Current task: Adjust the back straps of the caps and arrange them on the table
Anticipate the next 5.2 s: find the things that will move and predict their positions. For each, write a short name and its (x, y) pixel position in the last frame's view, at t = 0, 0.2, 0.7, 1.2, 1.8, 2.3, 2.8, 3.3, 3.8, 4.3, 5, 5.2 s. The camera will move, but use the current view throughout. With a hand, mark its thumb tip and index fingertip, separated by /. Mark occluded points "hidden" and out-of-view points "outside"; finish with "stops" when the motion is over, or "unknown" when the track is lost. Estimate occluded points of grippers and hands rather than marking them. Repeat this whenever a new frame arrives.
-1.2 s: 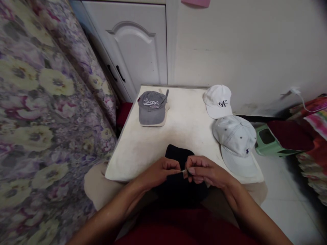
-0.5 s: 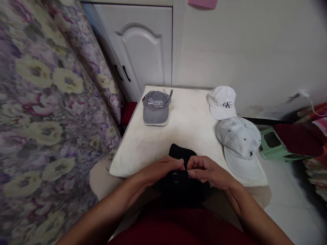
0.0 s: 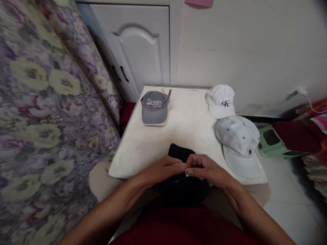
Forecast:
left hand: (189, 167)/(182, 179) (187, 177)/(181, 178) (180, 172)/(176, 173) (172, 173)/(171, 170) (185, 180)/(181, 173) (180, 182)/(183, 167) (175, 176)/(178, 166) (175, 176)/(176, 169) (176, 176)/(177, 165) (176, 173)/(178, 166) (174, 170)/(176, 162) (173, 168)/(175, 161)
right hand: (185, 172)/(190, 171) (189, 168)/(188, 171) (197, 175)/(193, 174) (202, 171)/(195, 168) (186, 174)/(190, 181) (186, 175)/(188, 174) (182, 175)/(181, 175) (180, 172)/(181, 173) (181, 171)/(181, 171) (180, 171)/(181, 170) (178, 169)/(182, 168) (179, 167)/(181, 168)

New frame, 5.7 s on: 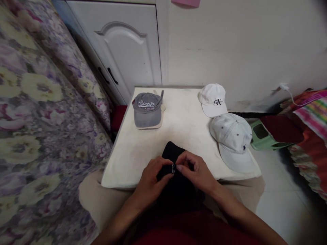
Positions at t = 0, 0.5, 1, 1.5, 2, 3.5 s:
left hand: (172, 173)/(173, 165) (173, 174)/(175, 166) (172, 174)/(173, 167) (172, 176)/(174, 168) (171, 176)/(173, 167) (185, 172)/(178, 178)
right hand: (178, 167)/(178, 166) (179, 170)/(179, 169) (179, 170)/(179, 167) (175, 170)/(178, 168) (178, 174)/(177, 173) (186, 171)/(186, 170)

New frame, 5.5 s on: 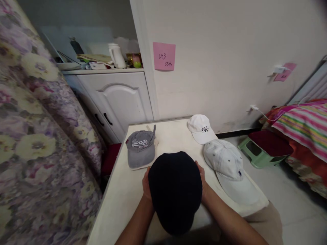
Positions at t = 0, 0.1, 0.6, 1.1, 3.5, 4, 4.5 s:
dark navy cap: (175, 189) (175, 188) (175, 186) (176, 187) (175, 135) stops
left hand: (151, 167)/(156, 166) (151, 167)/(157, 165) (155, 166)/(162, 163) (157, 166)/(165, 163) unknown
right hand: (193, 162)/(184, 164) (191, 161)/(186, 163) (189, 159)/(186, 159) (189, 158)/(184, 159) (185, 154)/(187, 153) (181, 145)/(183, 145) (182, 148)/(184, 147)

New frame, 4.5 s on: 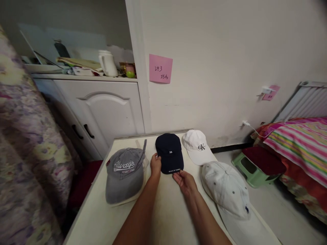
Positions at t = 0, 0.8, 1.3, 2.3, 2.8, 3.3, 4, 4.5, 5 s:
gray "Always" cap: (125, 174) (125, 174) (125, 174) (125, 174) (125, 174) (135, 177) (154, 182) outside outside
left hand: (159, 153)/(158, 152) (161, 171)/(160, 168) (158, 206)/(158, 202) (112, 221)/(110, 215) (102, 201)/(107, 198) unknown
right hand: (178, 171)/(180, 170) (179, 176)/(181, 173) (177, 179)/(179, 174) (175, 189)/(174, 186) (175, 189)/(174, 186) (174, 188)/(174, 186) (182, 184)/(175, 186) (196, 198)/(186, 207) (203, 206)/(195, 202)

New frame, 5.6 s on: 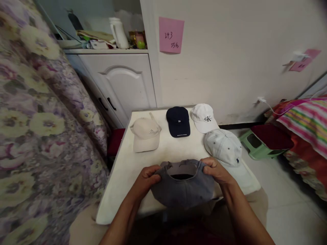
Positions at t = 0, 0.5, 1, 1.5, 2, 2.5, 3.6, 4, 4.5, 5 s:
gray "Always" cap: (183, 185) (183, 190) stops
left hand: (161, 176)/(165, 176) (167, 182)/(169, 182) (169, 177)/(172, 179) (173, 177)/(175, 180) (174, 175)/(175, 181) (172, 174)/(173, 178) (172, 172)/(169, 172) (173, 173)/(170, 173) (174, 176)/(171, 176) (174, 176)/(171, 176)
right hand: (202, 169)/(200, 174) (196, 173)/(193, 174) (186, 176)/(191, 174) (174, 178)/(179, 174) (176, 171)/(179, 173) (187, 160)/(185, 166) (176, 167)/(178, 172) (176, 170)/(178, 175) (177, 174)/(177, 175) (176, 175)/(178, 172)

